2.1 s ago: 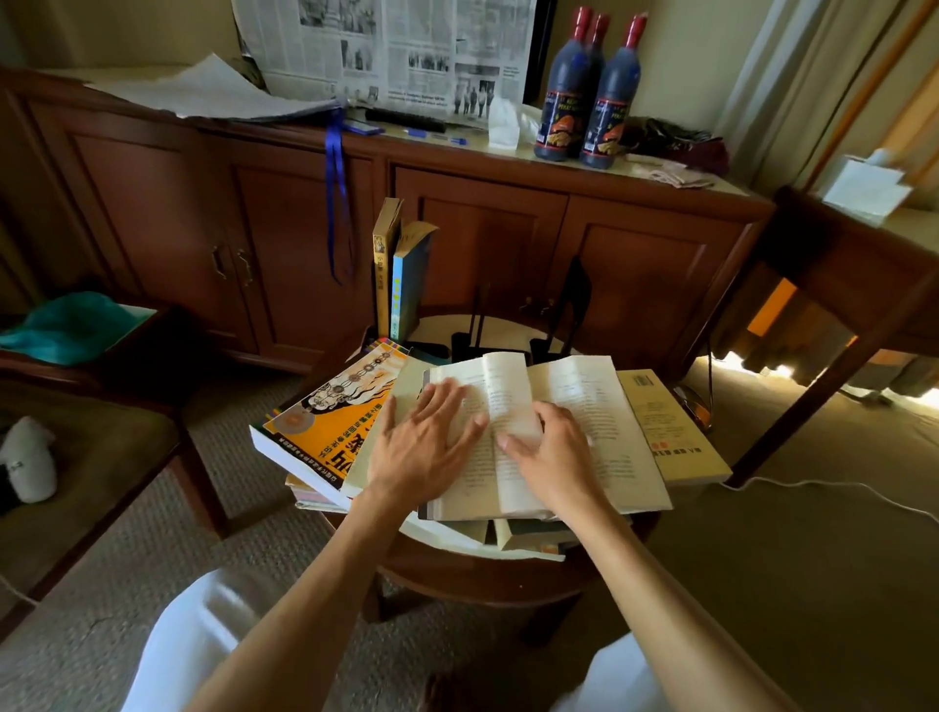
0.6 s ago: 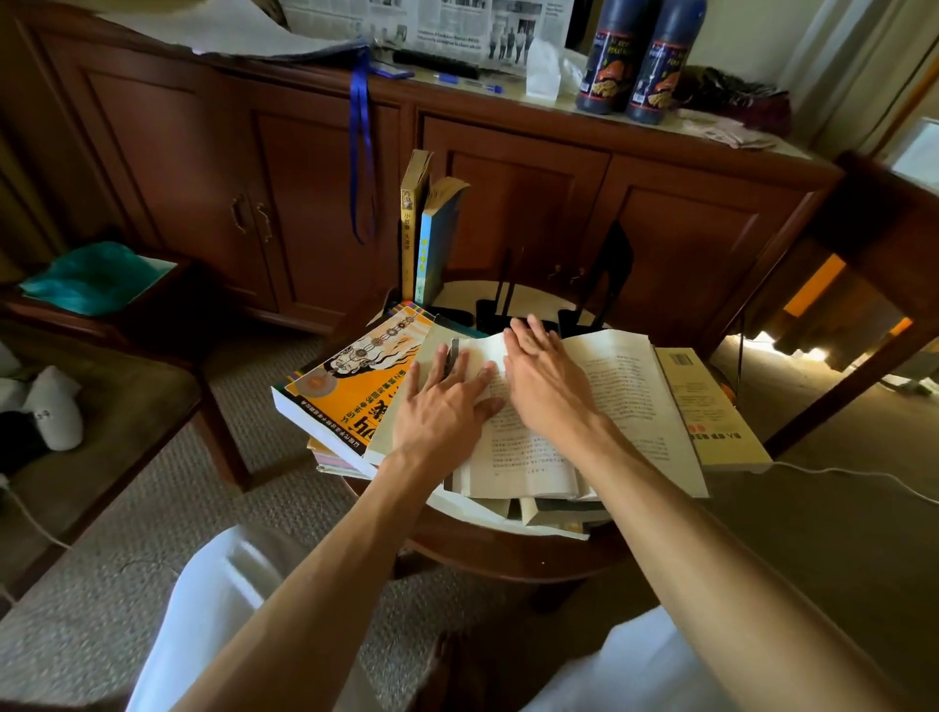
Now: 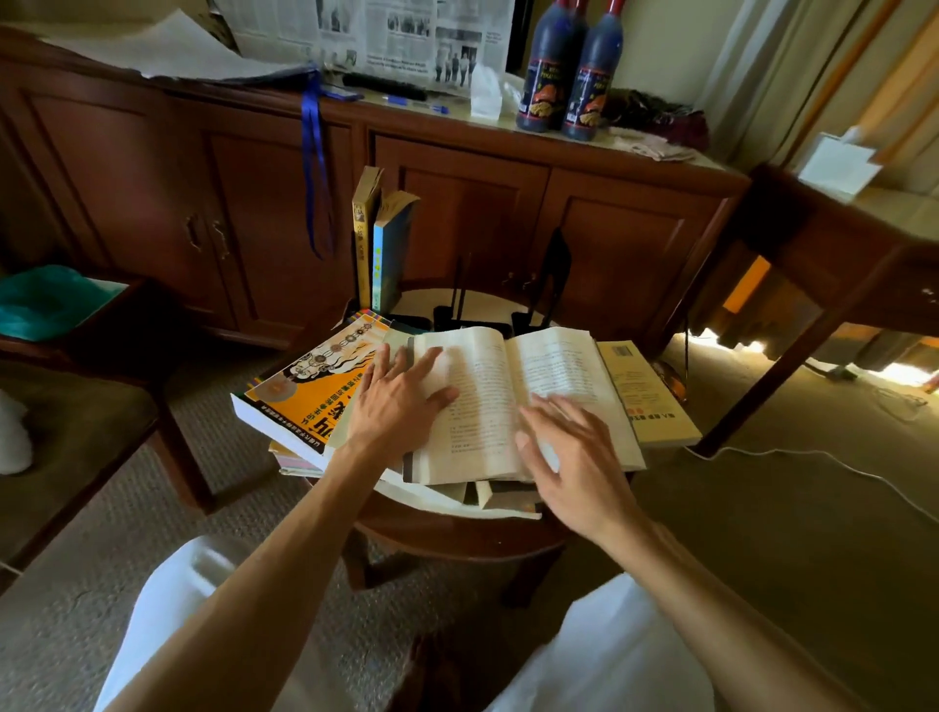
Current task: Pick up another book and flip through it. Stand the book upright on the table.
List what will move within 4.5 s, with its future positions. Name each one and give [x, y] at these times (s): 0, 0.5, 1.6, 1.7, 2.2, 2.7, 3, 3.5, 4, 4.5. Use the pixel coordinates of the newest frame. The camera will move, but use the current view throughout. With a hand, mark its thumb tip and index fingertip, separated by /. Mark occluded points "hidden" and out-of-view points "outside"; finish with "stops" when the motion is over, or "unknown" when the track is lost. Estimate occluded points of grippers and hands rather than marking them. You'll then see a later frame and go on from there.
grey paperback with cream spine: [514, 407] [556, 411] [488, 408] [486, 416] [503, 432] [526, 450] [519, 409] [465, 469] [480, 386] [468, 305]
left hand: [457, 386]/[438, 340] [495, 351]/[466, 302] [476, 393]/[458, 377] [472, 399]/[452, 388] [487, 410]/[465, 402] [506, 395]/[485, 392] [482, 370]/[482, 364] [452, 359]/[469, 426] [446, 328]/[449, 346] [390, 302]/[390, 324]
right hand: [522, 435]/[522, 406] [601, 411]/[610, 404] [494, 428]/[509, 395] [494, 432]/[509, 400] [499, 407]/[522, 398] [538, 374]/[550, 384] [540, 405]/[536, 382] [544, 409]/[497, 405] [493, 409]/[479, 368] [475, 320]/[484, 313]

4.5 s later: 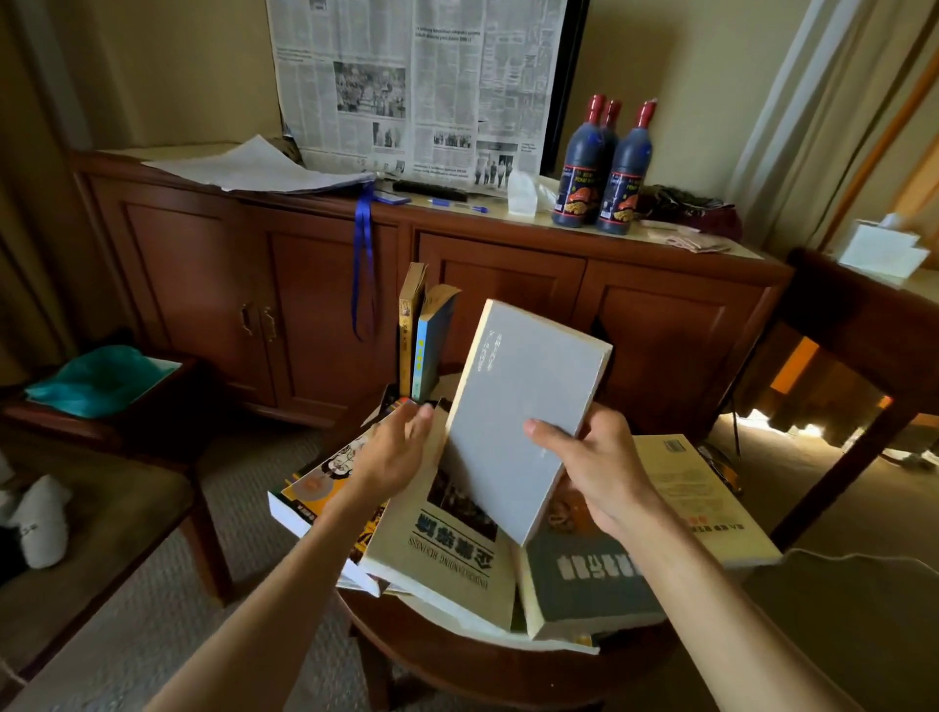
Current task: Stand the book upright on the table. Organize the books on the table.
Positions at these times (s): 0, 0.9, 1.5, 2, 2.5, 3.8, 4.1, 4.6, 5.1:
grey paperback with cream spine: [524, 418] [468, 348] [480, 334] [451, 343] [436, 344] [471, 368] stops
orange book with white figure: [326, 484] [326, 484] [326, 484] [326, 484] [326, 484] [364, 491] [364, 491] [366, 466] [308, 430]
pale green Understanding Business book: [448, 521] [448, 521] [448, 521] [448, 521] [448, 521] [442, 510] [442, 514] [449, 538] [442, 552]
left hand: [434, 400]/[432, 418] [438, 365]/[439, 346] [472, 409]/[450, 348] [435, 447]/[411, 418] [436, 447]/[420, 422] [336, 489]/[307, 497] [327, 473]/[298, 474] [340, 408]/[317, 390] [311, 342]/[282, 270]
right hand: [525, 424]/[534, 416] [479, 349]/[490, 325] [485, 345]/[493, 330] [433, 361]/[443, 365] [415, 382]/[434, 351] [365, 616]/[422, 489] [372, 615]/[425, 489] [384, 563]/[407, 490] [363, 474]/[436, 369]

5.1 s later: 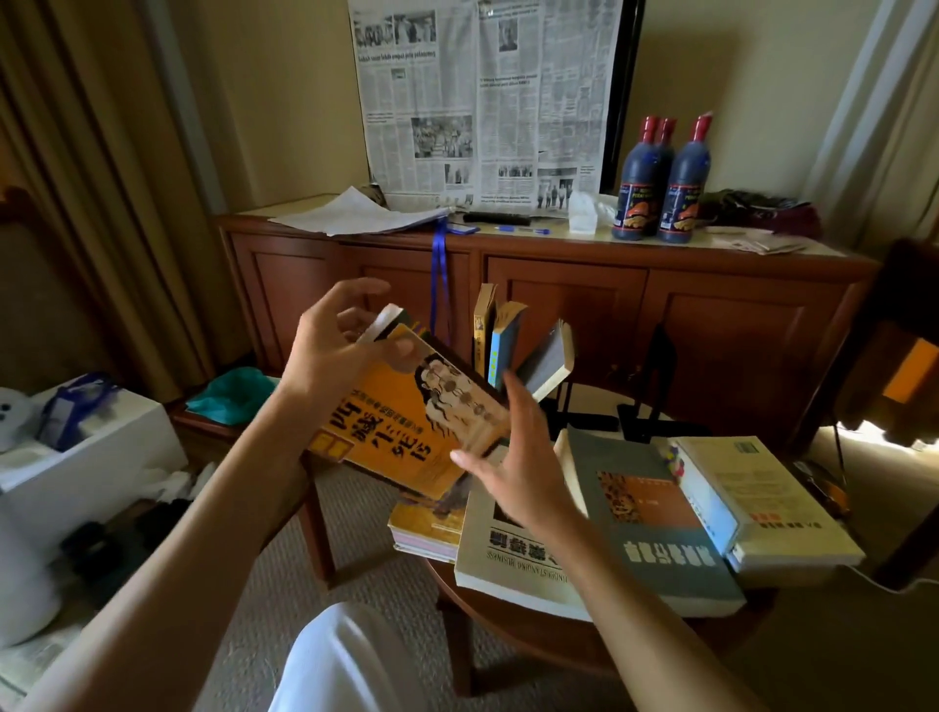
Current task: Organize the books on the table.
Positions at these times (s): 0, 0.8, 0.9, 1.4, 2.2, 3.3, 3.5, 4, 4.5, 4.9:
grey paperback with cream spine: [544, 366] [544, 366] [544, 366] [544, 366] [544, 366] [544, 366] [544, 366] [544, 366] [558, 339] [518, 357]
orange book with white figure: [411, 411] [632, 491] [648, 504] [626, 522] [648, 517] stops
thick yellow and purple book: [427, 524] [427, 524] [427, 524] [450, 485] [389, 473] [482, 362] [548, 352] [627, 346] [640, 352] [619, 332]
left hand: [410, 347]/[389, 295] [569, 442]/[578, 445] [581, 478]/[596, 475] [464, 478]/[462, 463] [380, 473]/[362, 467] [471, 356]/[469, 349] [533, 343]/[533, 341] [623, 358]/[612, 377] [569, 374]/[577, 357] [508, 357]/[514, 347]
right hand: [449, 452]/[505, 368] [645, 451]/[654, 431] [660, 468]/[666, 456] [604, 462]/[607, 427] [407, 523]/[403, 469] [517, 386]/[517, 351] [575, 361]/[584, 325] [601, 392]/[657, 341] [617, 389]/[642, 364] [619, 384]/[629, 370]

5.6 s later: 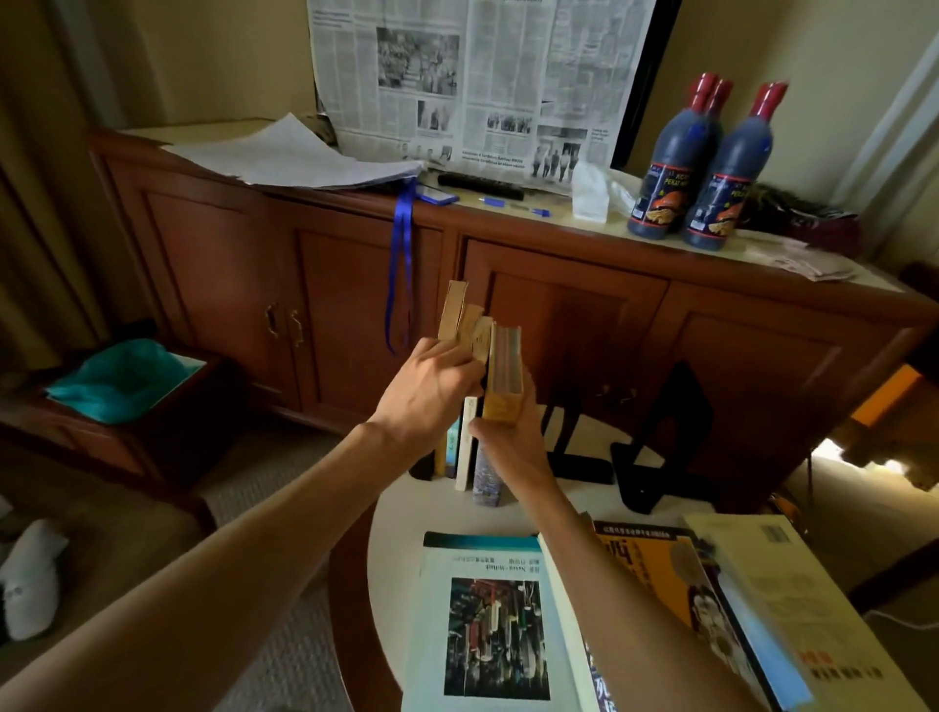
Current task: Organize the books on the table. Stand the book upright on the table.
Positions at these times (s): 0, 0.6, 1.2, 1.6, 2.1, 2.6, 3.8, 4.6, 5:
grey paperback with cream spine: [469, 418] [482, 427] [501, 465] stops
orange book with white figure: [668, 595] [668, 595] outside outside outside outside outside stops
pale green Understanding Business book: [491, 646] [491, 646] [502, 705] outside outside stops
thick yellow and purple book: [499, 411] [509, 432] [525, 472] stops
left hand: [475, 390]/[471, 388] [441, 407]/[478, 378] [542, 710]/[500, 609] [465, 681]/[441, 588] [558, 695]/[533, 663] [459, 643]/[451, 587] outside/[551, 669] outside/[578, 670] [526, 656]/[467, 549]
right hand: [470, 427]/[500, 368] [498, 447]/[522, 391] [587, 689]/[642, 583] [545, 701]/[599, 601] [619, 678]/[660, 630] [520, 655]/[558, 590] outside outside/[789, 688] [654, 710]/[694, 640]

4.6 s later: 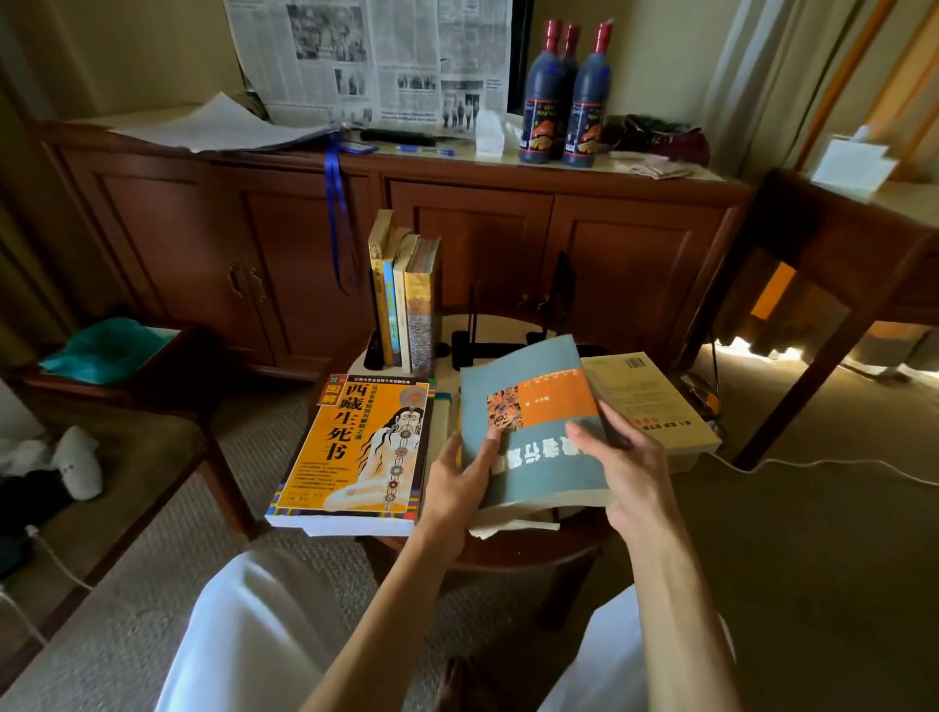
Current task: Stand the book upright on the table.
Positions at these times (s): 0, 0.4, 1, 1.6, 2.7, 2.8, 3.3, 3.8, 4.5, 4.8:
grey-green book with orange band: [534, 426] [446, 385] [363, 422] stops
yellow book with blue spine: [521, 523] [521, 523] [521, 523] [488, 451] [478, 383] [481, 378] [491, 398] [457, 287] [436, 291] [441, 295]
left hand: [504, 431]/[481, 437] [423, 389]/[384, 344] [346, 414]/[312, 389] [430, 430]/[414, 396] [441, 358]/[454, 369] [428, 328]/[455, 364] [484, 353]/[486, 372] [421, 374]/[400, 349] stops
right hand: [568, 428]/[587, 393] [498, 402]/[523, 368] [487, 426]/[512, 423] [516, 453]/[531, 452] [537, 424]/[537, 410] [525, 409]/[534, 413] [497, 415]/[488, 385] [464, 312]/[468, 317] [422, 353]/[435, 315] [468, 377]/[474, 369]

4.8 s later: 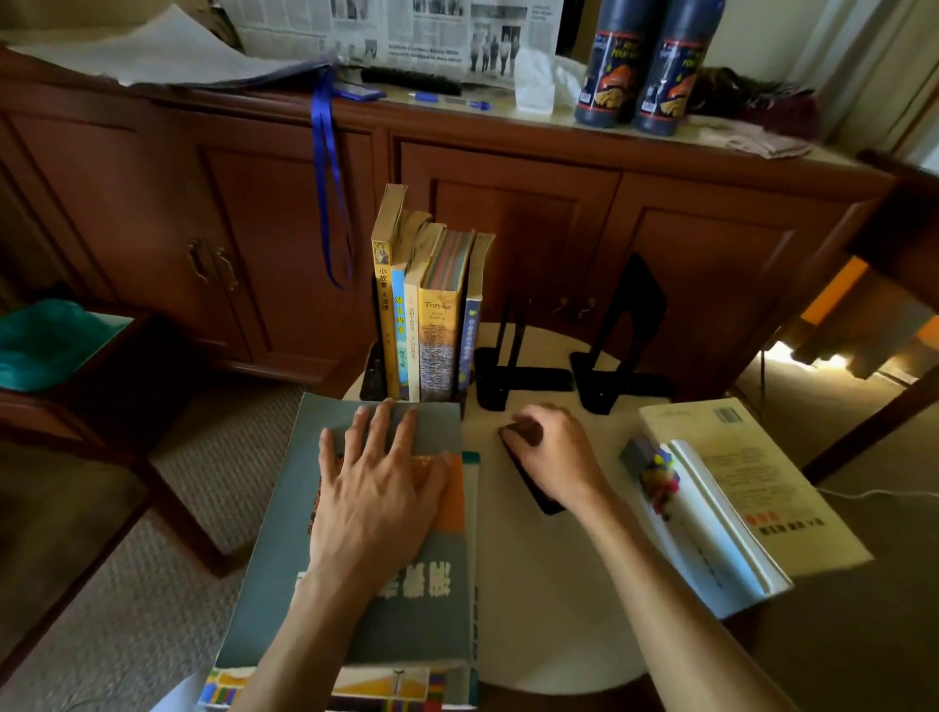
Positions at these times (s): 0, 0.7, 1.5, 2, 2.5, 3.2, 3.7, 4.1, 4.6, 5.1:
small dark pocket book: [534, 468] [572, 497] [541, 413] [517, 374] [477, 382] [473, 367] stops
white and blue book with balloons: [704, 526] [704, 526] [704, 526] [704, 526] [704, 526] [704, 526] [693, 530] [570, 545] [564, 562] [564, 562]
pale yellow paperback with barcode: [756, 484] [756, 484] [756, 484] [756, 484] [756, 484] [756, 484] [756, 484] [756, 484] [750, 482] [689, 496]
left hand: [448, 451]/[413, 400] [447, 476]/[446, 445] [508, 411]/[550, 449] [423, 431]/[391, 388] [423, 429]/[388, 386] [423, 432]/[391, 391] [430, 454]/[422, 439] [438, 477]/[435, 434] stops
right hand: [505, 431]/[512, 417] [574, 571]/[571, 482] [549, 478]/[537, 444] [521, 391]/[531, 367] [465, 396]/[472, 354] [493, 413]/[501, 368] [708, 540]/[732, 512] [557, 600]/[562, 579] [672, 531]/[736, 472] [653, 566]/[671, 499]

